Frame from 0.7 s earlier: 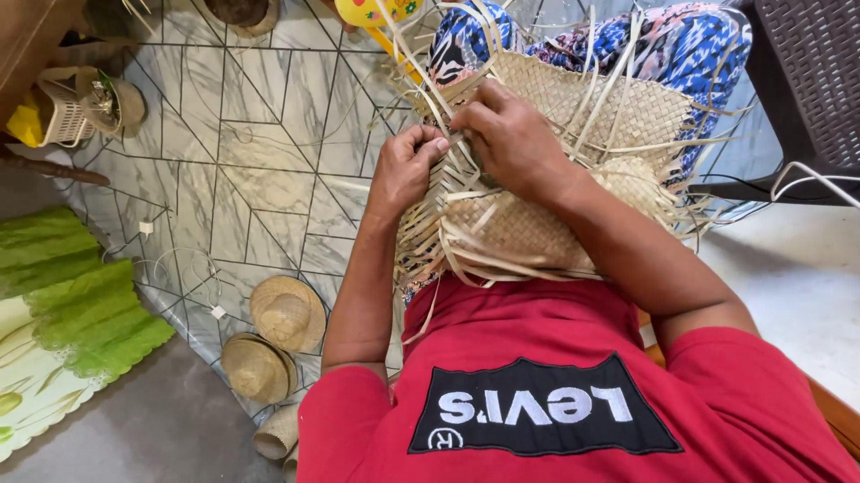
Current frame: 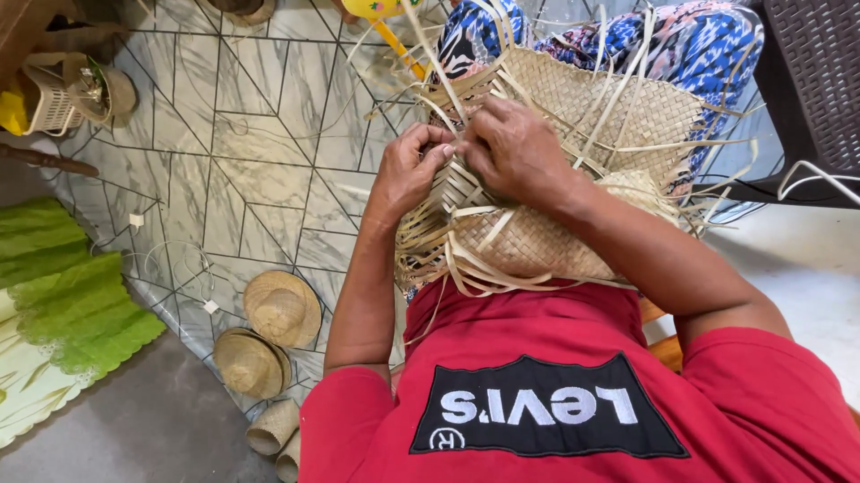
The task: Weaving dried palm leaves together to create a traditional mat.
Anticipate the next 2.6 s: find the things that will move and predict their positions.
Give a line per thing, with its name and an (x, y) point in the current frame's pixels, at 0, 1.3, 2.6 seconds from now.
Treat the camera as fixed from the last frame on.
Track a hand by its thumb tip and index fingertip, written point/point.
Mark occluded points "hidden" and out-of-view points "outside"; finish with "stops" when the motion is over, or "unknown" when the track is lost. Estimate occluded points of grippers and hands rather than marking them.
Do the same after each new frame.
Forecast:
left hand: (450, 152)/(451, 145) (446, 149)/(450, 147) (462, 135)/(457, 137)

